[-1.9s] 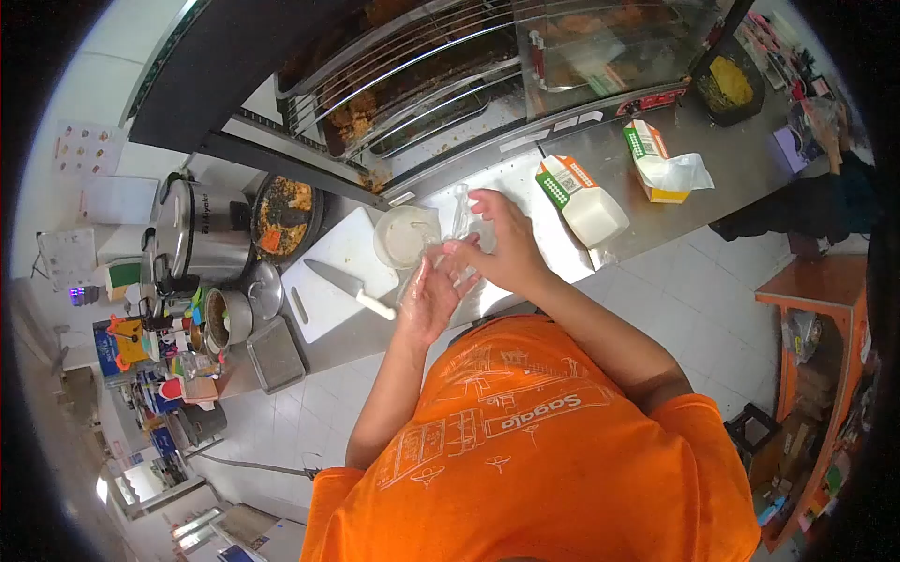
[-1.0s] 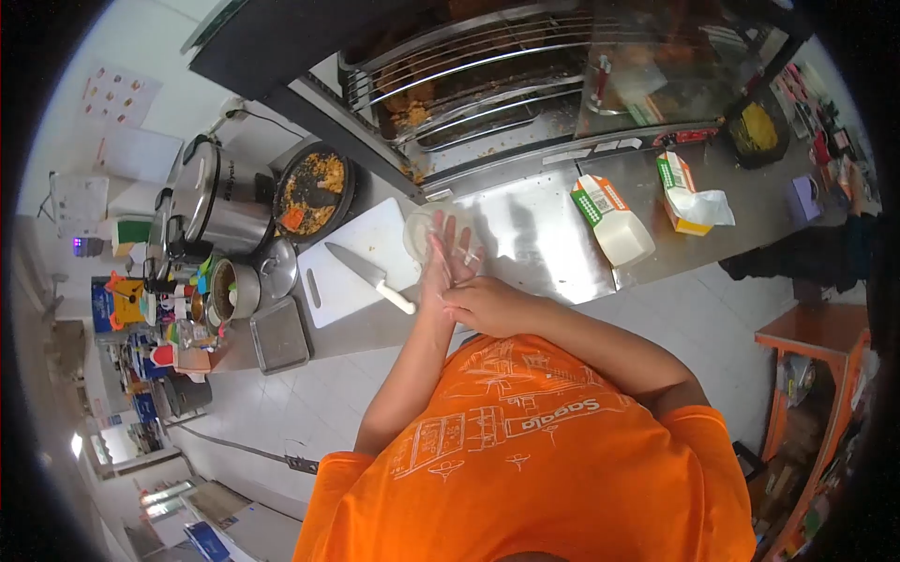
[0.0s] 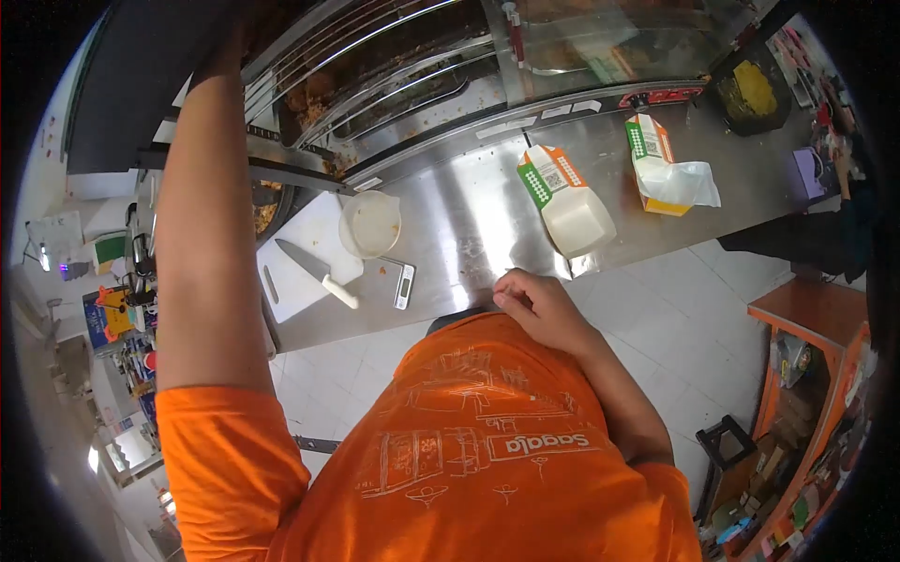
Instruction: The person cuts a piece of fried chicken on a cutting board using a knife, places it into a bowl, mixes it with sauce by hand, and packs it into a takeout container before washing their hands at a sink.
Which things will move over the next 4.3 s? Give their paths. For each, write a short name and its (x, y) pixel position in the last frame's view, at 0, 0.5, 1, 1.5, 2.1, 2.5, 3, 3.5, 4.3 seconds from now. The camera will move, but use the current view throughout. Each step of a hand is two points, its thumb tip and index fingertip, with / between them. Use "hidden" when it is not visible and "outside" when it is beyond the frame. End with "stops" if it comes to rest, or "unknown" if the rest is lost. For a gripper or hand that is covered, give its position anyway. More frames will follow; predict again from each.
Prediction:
white-handled kitchen knife: (316, 271) (316, 271) (316, 271) (316, 271) (316, 271) (316, 271) (297, 271) (296, 275) (291, 282)
large fried chicken piece: hidden hidden hidden hidden (254, 80) (297, 280) (300, 291) (302, 288) (302, 282)
left hand: outside/(240, 2) (264, 6)/(239, 12) (247, 13)/(231, 18) (227, 9)/(223, 12) (209, 88)/(230, 75) (276, 285)/(284, 283) (287, 291)/(293, 288) (293, 308)/(292, 293) (292, 302)/(292, 288)
right hand: (501, 295)/(502, 289) (511, 294)/(513, 290) (511, 309)/(513, 300) (528, 296)/(531, 289) (475, 304)/(477, 298) (357, 317)/(355, 299) (309, 294)/(308, 277) (315, 295)/(321, 286) (313, 303)/(320, 291)

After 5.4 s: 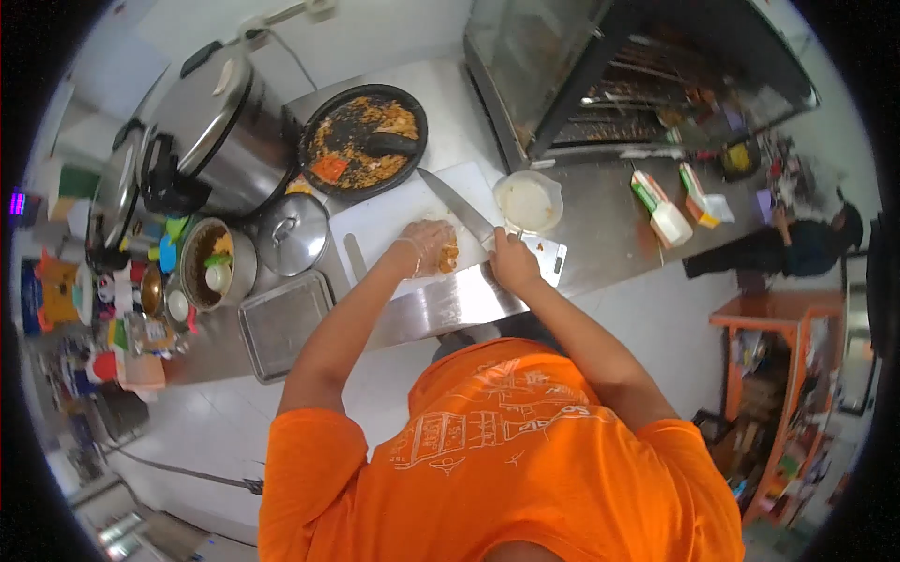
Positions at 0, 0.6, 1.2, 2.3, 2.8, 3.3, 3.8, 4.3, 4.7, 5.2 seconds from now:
white-handled kitchen knife: (470, 218) (479, 230) (489, 242) (489, 242) (489, 242) (489, 242) (489, 242) (489, 242) (466, 218) (433, 246)
large fried chicken piece: (446, 253) (541, 233) (671, 228) (733, 207) (733, 207) (733, 207) (733, 207) (733, 207) hidden hidden
small fried chicken piece: hidden hidden hidden hidden hidden hidden hidden (495, 214) (424, 262) (422, 260)
white, orange and green takeout box: (661, 211) (661, 211) (669, 214) (731, 201) stops
left hand: (448, 248)/(454, 241) (552, 246)/(549, 221) (669, 222)/(666, 212) (693, 51)/(682, 28) (681, 16)/outside (669, 1)/outside (663, 18)/(644, 8) (482, 204)/(487, 200) (401, 259)/(400, 264) (406, 284)/(409, 274)
right hand: (494, 249)/(501, 233) (676, 244)/(689, 245) (680, 243)/(682, 231) (738, 222)/(743, 229) (736, 260)/(739, 262) (732, 257)/(732, 259) (728, 254)/(727, 254) (573, 261)/(571, 241) (490, 253)/(486, 232) (467, 261)/(472, 253)

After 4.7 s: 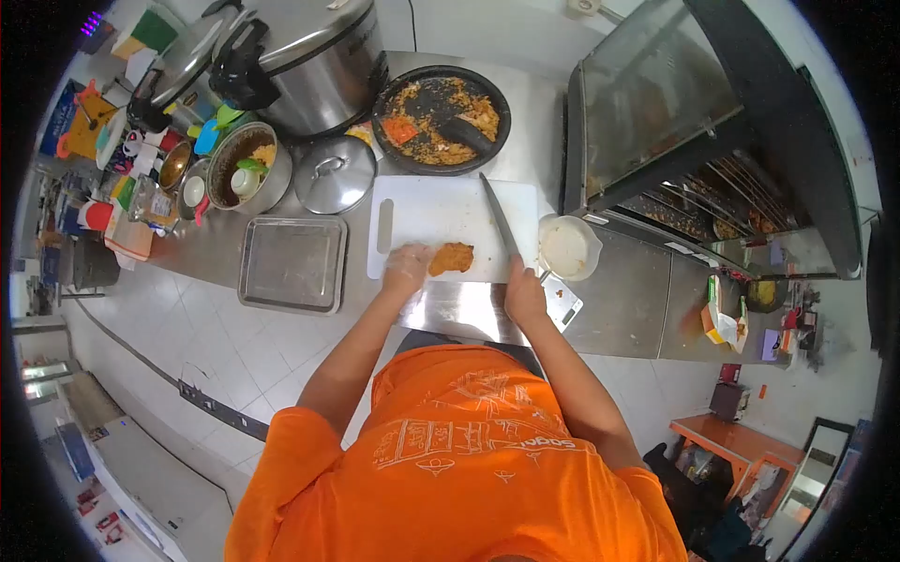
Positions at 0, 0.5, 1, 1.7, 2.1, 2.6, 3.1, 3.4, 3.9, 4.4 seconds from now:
white-handled kitchen knife: (506, 236) (467, 248) (464, 254) (445, 234) (447, 244) (543, 278) (489, 268) (484, 267) (487, 259) (486, 270)
small fried chicken piece: (450, 259) (455, 257) (463, 254) (467, 247) (467, 249) (478, 246) stops
left hand: (431, 246)/(425, 250) (424, 271)/(431, 264) (423, 284)/(435, 273) (433, 284)/(443, 258) (428, 282)/(442, 261) (470, 273)/(494, 248) (472, 246)/(458, 208) (478, 261)/(475, 224) (472, 256)/(472, 223) (474, 263)/(471, 221)
right hand: (513, 278)/(519, 258) (493, 277)/(500, 271) (484, 285)/(492, 280) (465, 268)/(474, 260) (463, 276)/(473, 273) (538, 321)/(548, 322) (495, 309)/(506, 309) (494, 309)/(498, 307) (496, 296)/(504, 295) (490, 311)/(498, 312)

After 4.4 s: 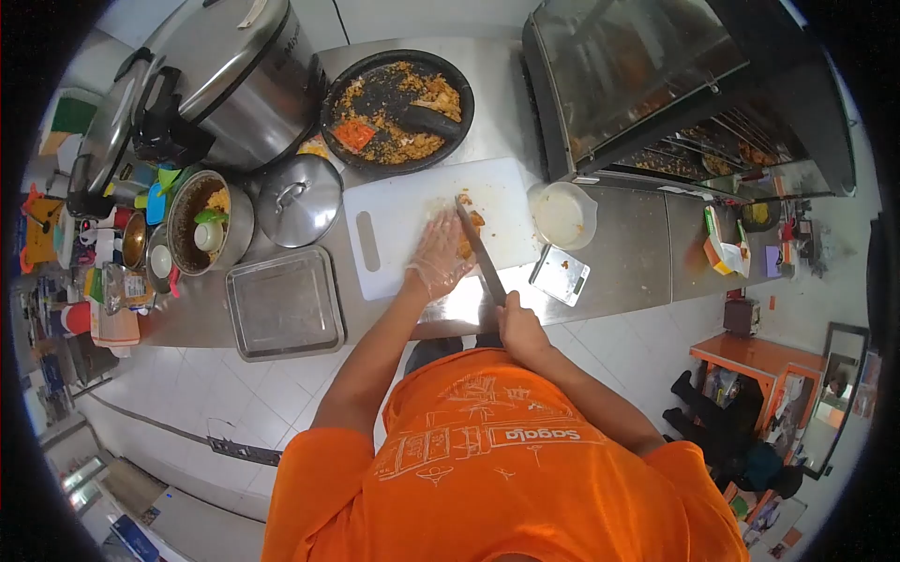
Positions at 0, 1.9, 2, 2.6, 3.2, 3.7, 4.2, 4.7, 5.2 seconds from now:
white-handled kitchen knife: (485, 261) (494, 227) (486, 225) (488, 232) stops
small fried chicken piece: (468, 232) (416, 198) (394, 203) (110, 265) (135, 243) stops
left hand: (472, 258)/(457, 214) (421, 186)/(423, 189) (390, 188)/(399, 195) (98, 262)/(103, 255) (121, 245)/(130, 246) (427, 244)/(430, 228) (169, 256)/(168, 258) (128, 250)/(123, 240) (135, 250)/(134, 245)
right hand: (501, 305)/(509, 303) (514, 270)/(523, 256) (508, 271)/(515, 250) (382, 310)/(388, 300) (394, 337)/(401, 337) (443, 349)/(451, 345) (473, 338)/(476, 338) (351, 381)/(354, 378) (333, 400)/(337, 396)

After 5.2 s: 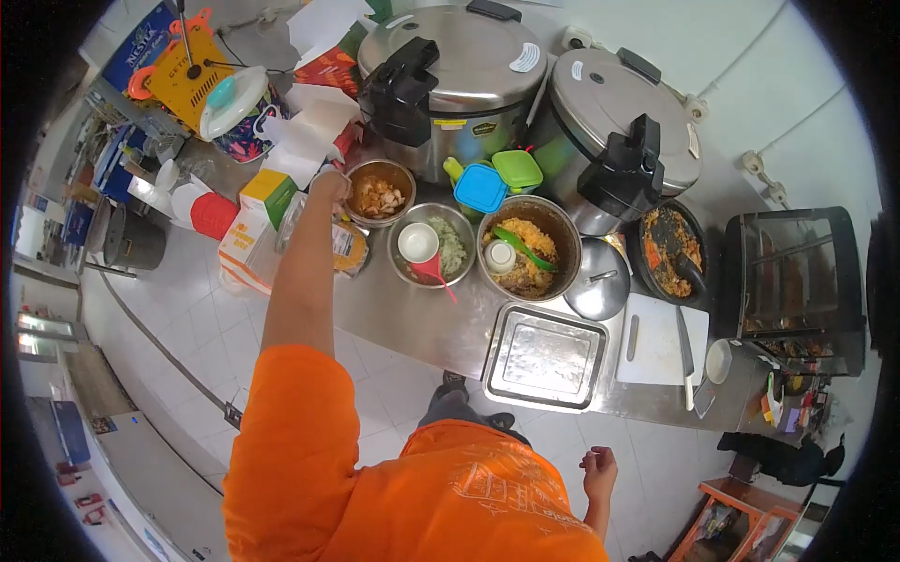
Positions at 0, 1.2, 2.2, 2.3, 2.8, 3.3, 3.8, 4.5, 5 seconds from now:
small fried chicken piece: (378, 198) (636, 486) outside outside outside outside outside outside outside
steel mixing bowl: (378, 192) (627, 482) outside outside outside outside outside outside outside
left hand: (340, 194)/(339, 187) (615, 485)/(618, 466) outside outside outside outside outside outside outside
right hand: (591, 451)/(591, 448) outside outside outside outside outside unknown

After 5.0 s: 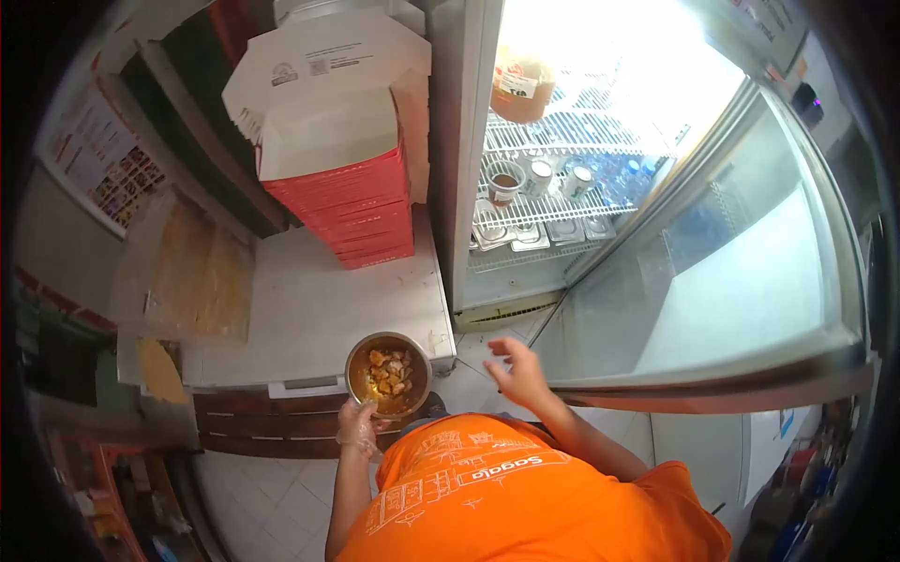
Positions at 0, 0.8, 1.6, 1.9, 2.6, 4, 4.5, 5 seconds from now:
small fried chicken piece: (388, 372) (389, 335) (398, 322) (404, 321) (401, 318) (400, 323) (411, 337) (402, 326)
steel mixing bowl: (388, 375) (386, 340) (397, 330) (403, 327) (400, 324) (399, 329) (417, 333) (408, 322)
steel container lid: (489, 229) (489, 229) (500, 246) (509, 241) (512, 222) (493, 241) hidden hidden
left hand: (373, 400)/(370, 392) (375, 362)/(372, 355) (396, 352)/(388, 351) (398, 352)/(390, 350) (395, 348)/(386, 346) (388, 354)/(386, 349) (403, 353)/(407, 349) (395, 343)/(400, 342)
right hand: (486, 363)/(489, 345) (506, 261)/(509, 249) (510, 232)/(512, 228) (520, 229)/(519, 221) (500, 227)/(503, 222) (436, 256)/(437, 252) (409, 258)/(409, 254) (434, 251)/(432, 256)

